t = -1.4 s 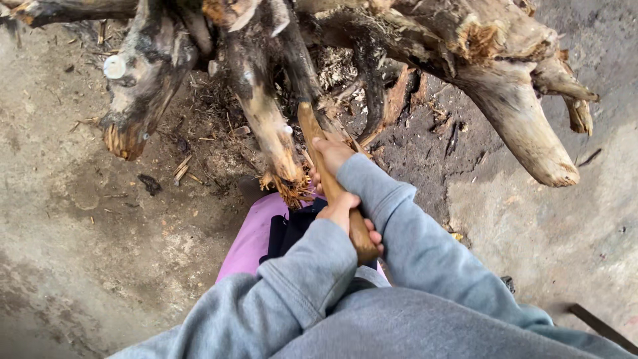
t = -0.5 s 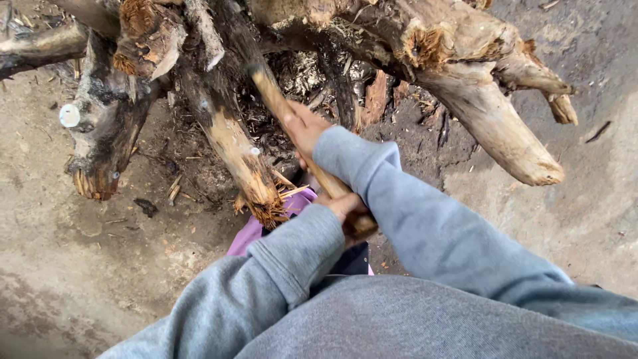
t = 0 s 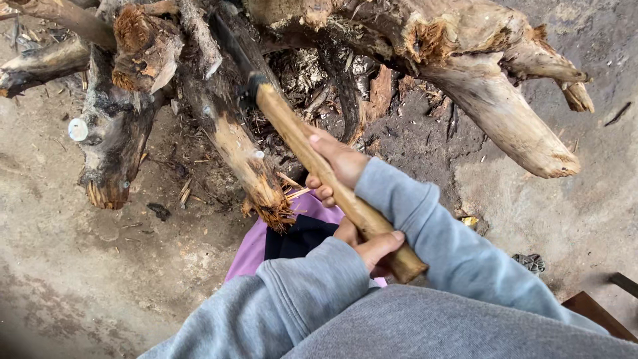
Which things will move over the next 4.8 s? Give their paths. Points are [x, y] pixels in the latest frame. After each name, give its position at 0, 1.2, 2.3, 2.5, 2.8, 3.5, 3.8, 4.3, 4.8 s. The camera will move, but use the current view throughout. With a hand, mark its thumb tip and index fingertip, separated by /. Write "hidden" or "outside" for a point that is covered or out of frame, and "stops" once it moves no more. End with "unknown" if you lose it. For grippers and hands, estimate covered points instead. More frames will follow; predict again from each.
wooden-handled scraping blade: [296, 138] [282, 131] [268, 98] [266, 143] [277, 104] [320, 82] [341, 144] [303, 136] [267, 141]
left hand: [396, 234]/[379, 220] [358, 189]/[360, 191] [319, 165]/[325, 164] [310, 196]/[334, 203] [299, 203]/[311, 198] [309, 215]/[319, 210] [303, 232]/[309, 226] [305, 229]/[306, 222] [306, 222]/[309, 218]
right hand: [313, 140]/[297, 132] [277, 109]/[270, 143] [265, 60]/[263, 91] [270, 108]/[265, 130] [252, 91]/[262, 105] [292, 93]/[291, 69] [322, 147]/[325, 128] [289, 137]/[287, 110] [272, 161]/[274, 119]

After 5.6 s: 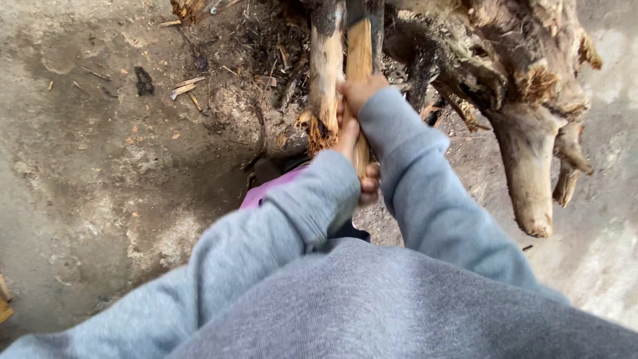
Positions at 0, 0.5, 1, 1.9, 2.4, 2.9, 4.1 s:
wooden-handled scraping blade: [358, 75] [342, 90] [342, 70] [345, 40] [344, 37] [338, 50] [388, 67]
left hand: [350, 126]/[371, 151] [337, 153]/[359, 172] [336, 124]/[360, 150] [343, 101]/[367, 121] [341, 85]/[380, 119] [342, 109]/[383, 138] [379, 146]/[433, 173]
right hand: [343, 82]/[353, 87] [333, 102]/[342, 102] [332, 80]/[341, 87] [333, 56]/[338, 69] [326, 53]/[337, 47] [331, 66]/[345, 60] [378, 36]/[376, 25]

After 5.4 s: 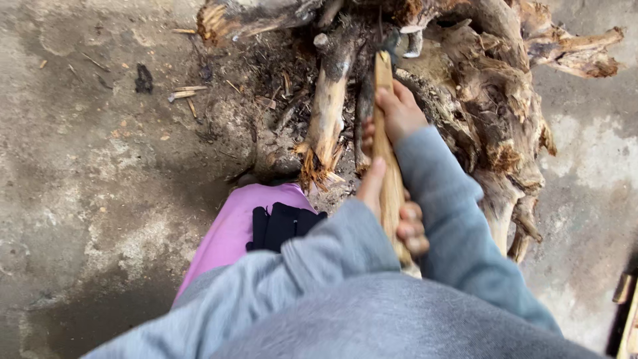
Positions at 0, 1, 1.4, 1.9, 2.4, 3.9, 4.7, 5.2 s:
wooden-handled scraping blade: [384, 115] [384, 116] [385, 150] [388, 135] [371, 126] [395, 130] [433, 95] [421, 91]
left hand: [371, 158]/[402, 191] [370, 147]/[391, 177] [377, 188]/[406, 222] [382, 164]/[410, 199] [364, 143]/[388, 176] [434, 174]/[434, 188] [486, 127]/[463, 154] [474, 109]/[456, 134]
right hand: [378, 94]/[380, 81] [380, 98]/[381, 88] [380, 128]/[385, 109] [381, 111]/[386, 93] [367, 98]/[369, 88] [391, 105]/[377, 119] [434, 64]/[403, 61] [416, 51]/[389, 50]

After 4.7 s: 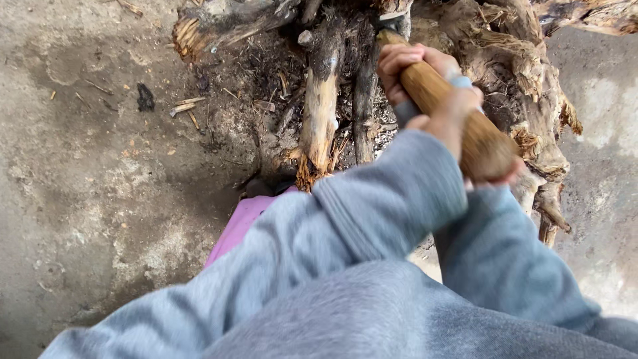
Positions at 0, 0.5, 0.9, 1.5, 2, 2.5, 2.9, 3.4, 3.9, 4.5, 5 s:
wooden-handled scraping blade: [424, 82] [410, 78] [402, 73] [354, 107] [356, 108] [364, 91] [344, 99] [327, 98] [288, 62] [264, 81] [273, 114]
left hand: [484, 114]/[464, 145] [469, 94]/[455, 122] [462, 139]/[446, 157] [429, 172]/[416, 182] [421, 165]/[406, 174] [409, 159]/[395, 164] [399, 151]/[387, 160] [380, 162]/[366, 171] [301, 93]/[297, 109] [245, 118]/[256, 131] [269, 181]/[266, 183]
right hand: [424, 45]/[388, 46] [402, 33]/[371, 36] [398, 45]/[374, 48] [344, 69]/[340, 90] [349, 70]/[343, 90] [361, 49]/[344, 72] [339, 63]/[323, 82] [328, 66]/[306, 81] [300, 28]/[282, 50] [283, 49]/[267, 70] [293, 95]/[270, 111]

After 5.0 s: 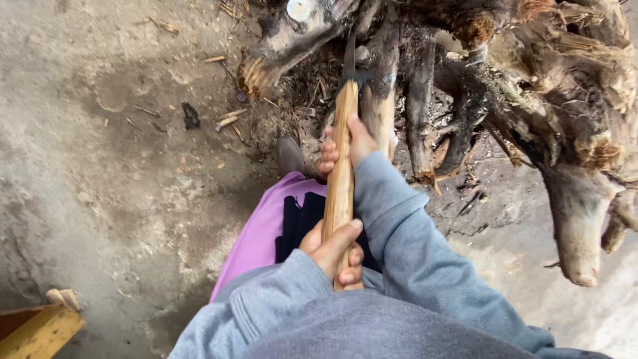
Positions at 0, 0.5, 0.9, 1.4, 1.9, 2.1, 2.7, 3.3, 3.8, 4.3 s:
wooden-handled scraping blade: [343, 145] [344, 104] [351, 100] [354, 120] [341, 109] [356, 99] [380, 116] [357, 137] [363, 128] [359, 135]
left hand: [359, 224]/[352, 222] [362, 144]/[363, 165] [370, 167]/[356, 175] [376, 173]/[371, 187] [354, 170]/[356, 180] [379, 159]/[364, 170] [404, 174]/[396, 190] [381, 176]/[377, 191] [388, 166]/[386, 183] [373, 157]/[383, 175]
right hand: [353, 115]/[330, 133] [353, 55]/[331, 80] [364, 65]/[333, 82] [360, 75]/[336, 105] [356, 60]/[332, 91] [371, 52]/[343, 77] [382, 70]/[366, 96] [345, 99]/[340, 123] [354, 93]/[348, 114] [341, 109]/[344, 119]

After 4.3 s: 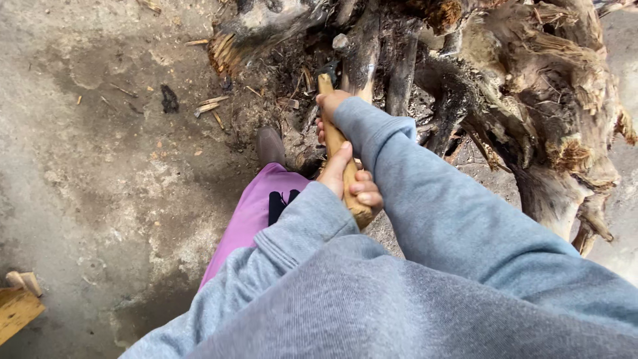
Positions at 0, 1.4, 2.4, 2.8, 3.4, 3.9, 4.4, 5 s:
wooden-handled scraping blade: [333, 125] [313, 92] [313, 101] [322, 100] [321, 112] [355, 161] [378, 172] [384, 162]
left hand: [344, 146]/[353, 165] [307, 112]/[312, 134] [301, 100]/[315, 125] [312, 99]/[330, 122] [335, 138]/[324, 156] [387, 281]/[368, 247] [412, 281]/[393, 264] [441, 260]/[420, 245]
right hand: [318, 98]/[320, 109] [328, 55]/[317, 74] [309, 80]/[316, 79] [313, 77]/[320, 73] [328, 84]/[319, 95] [364, 147]/[350, 146] [369, 152]/[376, 154] [370, 144]/[365, 153]

